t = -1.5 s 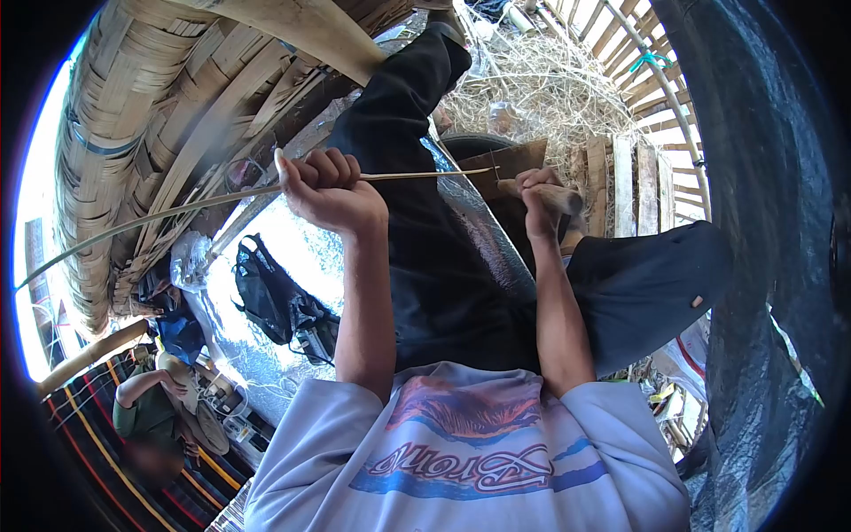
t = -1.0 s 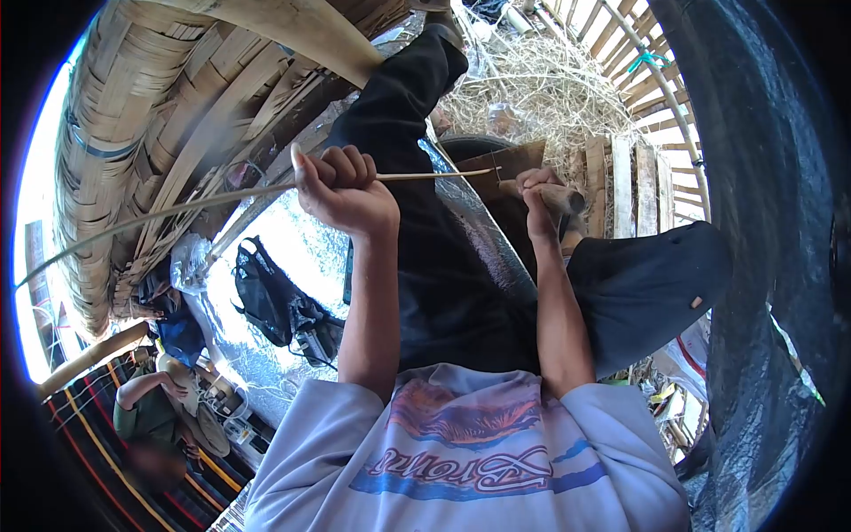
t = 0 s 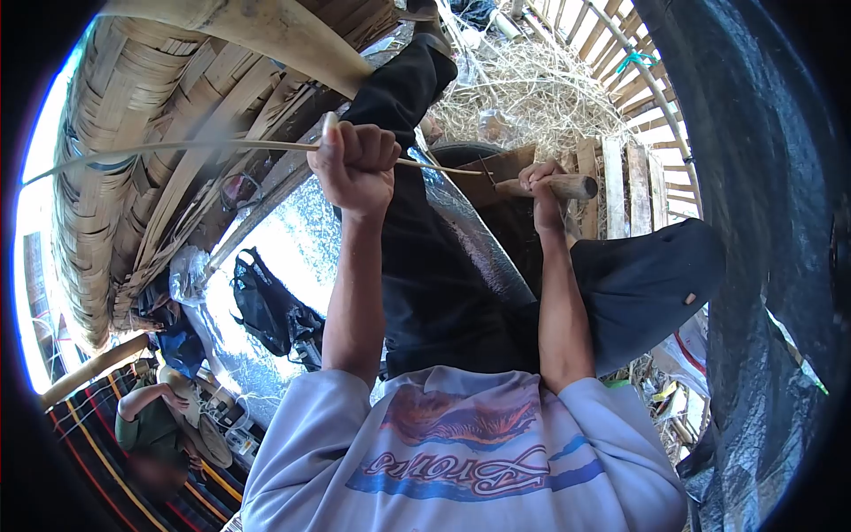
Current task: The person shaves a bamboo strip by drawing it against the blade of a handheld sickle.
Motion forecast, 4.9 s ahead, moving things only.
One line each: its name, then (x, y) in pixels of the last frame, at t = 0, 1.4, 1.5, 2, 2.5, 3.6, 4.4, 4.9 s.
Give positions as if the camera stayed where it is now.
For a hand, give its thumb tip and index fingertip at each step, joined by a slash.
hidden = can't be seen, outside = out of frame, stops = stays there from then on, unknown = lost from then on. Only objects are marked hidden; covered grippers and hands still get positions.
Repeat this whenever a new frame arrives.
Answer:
long thin bamboo strip: (263, 144) (275, 117) (342, 82) (602, 65) (600, 70) (557, 56) (280, 118) (275, 130)
wooden-handled sickle: (535, 188) (531, 184) (532, 182) (521, 175) (508, 167) (504, 157) (534, 192) (552, 186)
left hand: (320, 129)/(344, 165) (342, 116)/(365, 154) (351, 72)/(367, 120) (591, 103)/(567, 94) (488, 237)/(486, 223) (470, 187)/(451, 147) (443, 134)/(445, 140) (440, 143)/(443, 150)
right hand: (529, 178)/(536, 181) (516, 178)/(519, 180) (518, 173)/(522, 170) (493, 148)/(500, 142) (501, 140)/(501, 147) (485, 153)/(489, 161) (530, 184)/(534, 189) (554, 174)/(558, 175)

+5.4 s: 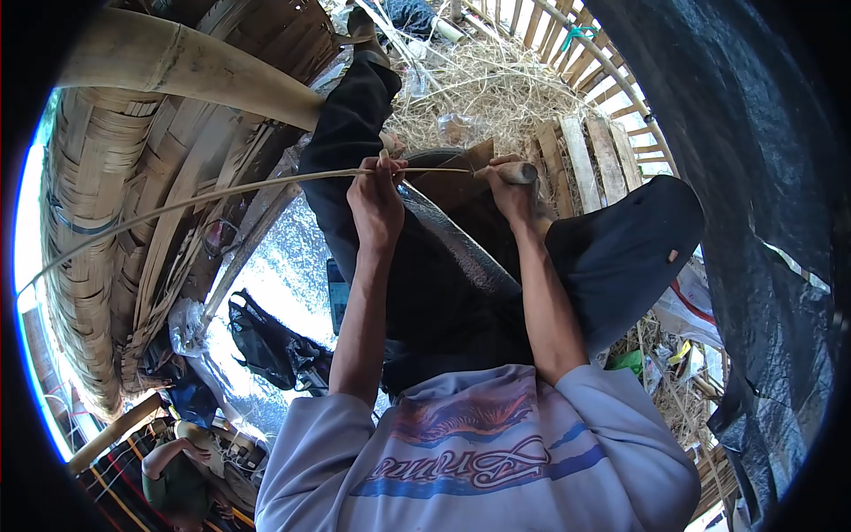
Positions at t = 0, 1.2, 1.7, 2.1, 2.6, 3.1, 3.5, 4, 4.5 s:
long thin bamboo strip: (242, 189) (253, 215) (254, 221) (259, 216) (255, 226) (254, 237) (254, 234) (253, 240) (259, 235)
left hand: (383, 156)/(396, 166) (383, 171)/(397, 184) (384, 174)/(399, 184) (382, 172)/(396, 183) (388, 181)/(400, 193) stops

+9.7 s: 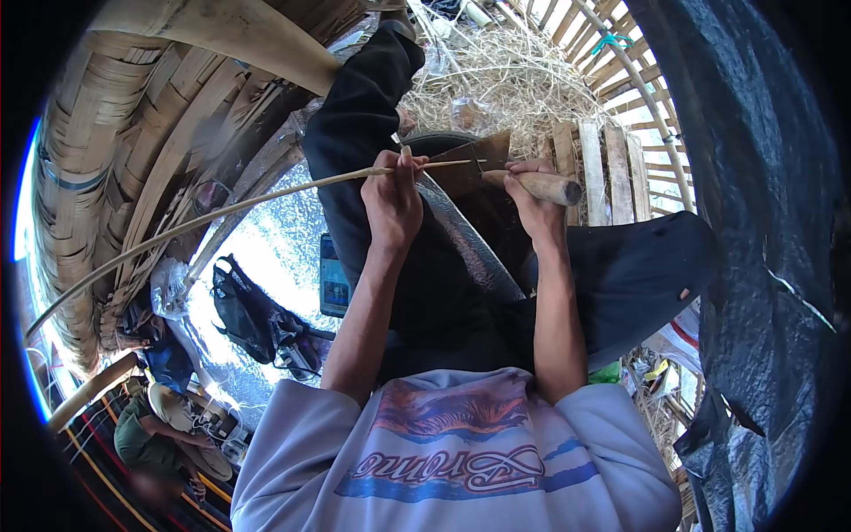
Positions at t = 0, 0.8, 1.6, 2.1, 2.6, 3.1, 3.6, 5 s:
long thin bamboo strip: (247, 202) (251, 196) (247, 200) (247, 207) (253, 203) (244, 202) (247, 200) (273, 49)
wooden-handled sickle: (521, 182) (514, 180) (514, 183) (517, 184) (511, 190) (520, 183) (518, 181) (576, 185)
left hand: (403, 152)/(413, 164) (403, 149)/(414, 162) (405, 150)/(414, 164) (403, 152)/(412, 165) (399, 152)/(412, 164) (401, 151)/(414, 165) (404, 155)/(415, 168) (436, 117)/(437, 113)
right hand: (507, 178)/(513, 172) (502, 180)/(506, 172) (502, 183)/(505, 176) (501, 183)/(507, 175) (494, 191)/(500, 181) (508, 184)/(513, 176) (502, 179)/(509, 171) (600, 186)/(606, 180)

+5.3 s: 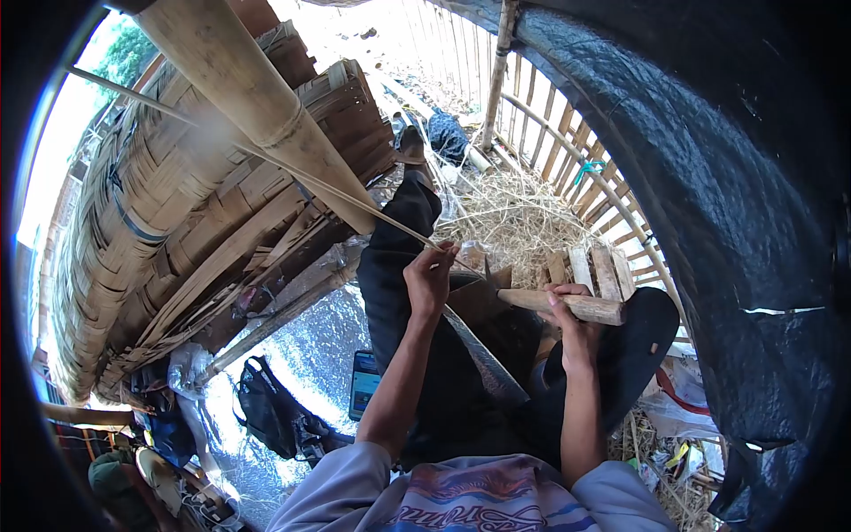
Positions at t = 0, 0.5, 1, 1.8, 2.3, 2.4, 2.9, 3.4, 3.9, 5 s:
long thin bamboo strip: (286, 168) (310, 131) (390, 135) (474, 109) (482, 167) (465, 209) (456, 283) (462, 293) (465, 292) (505, 245)
wooden-handled sickle: (539, 301) (515, 299) (548, 299) (594, 259) (546, 259) (530, 274) (487, 342) (495, 330) (510, 320) (583, 280)
left hand: (453, 251)/(451, 243) (451, 245)/(446, 236) (466, 246)/(462, 241) (489, 166)/(500, 164) (480, 192)/(490, 191) (462, 228)/(469, 224) (453, 299)/(460, 296) (459, 305)/(468, 308) (461, 310)/(467, 312) (476, 323)/(485, 322)
right hand: (554, 296)/(559, 290) (517, 296)/(524, 291) (545, 300)/(555, 293) (587, 330)/(613, 326) (543, 335)/(544, 329) (520, 360)/(517, 355) (475, 418)/(473, 412) (482, 406)/(486, 396) (493, 396)/(499, 381) (583, 266)/(591, 271)

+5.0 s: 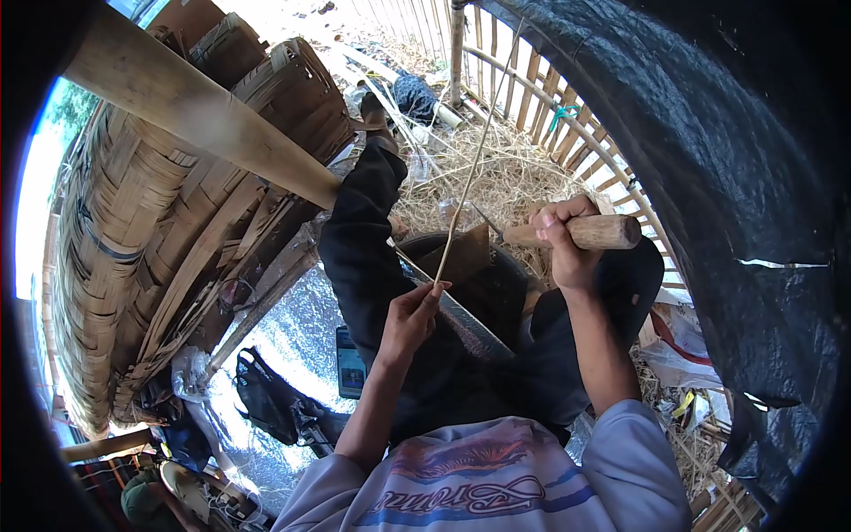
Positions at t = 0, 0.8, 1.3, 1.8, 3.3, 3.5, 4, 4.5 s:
long thin bamboo strip: (461, 202) (466, 192) (459, 191) (489, 173) (339, 107) (340, 127) (327, 132) (308, 163)
wooden-handled sickle: (545, 234) (556, 234) (571, 227) (573, 221) (587, 223) (588, 223) (583, 224) (578, 228)
left hand: (438, 289)/(450, 286) (443, 292)/(445, 287) (434, 284)/(439, 277) (445, 287)/(442, 275) (383, 141)/(381, 132) (428, 188)/(426, 184) (431, 221)/(433, 219) (413, 208)/(409, 195)
right hand: (543, 218)/(554, 224) (567, 207)/(578, 216) (650, 201)/(641, 211) (649, 199)/(640, 208) (643, 196)/(637, 200) (645, 197)/(639, 199) (628, 192)/(624, 197) (588, 191)/(598, 198)

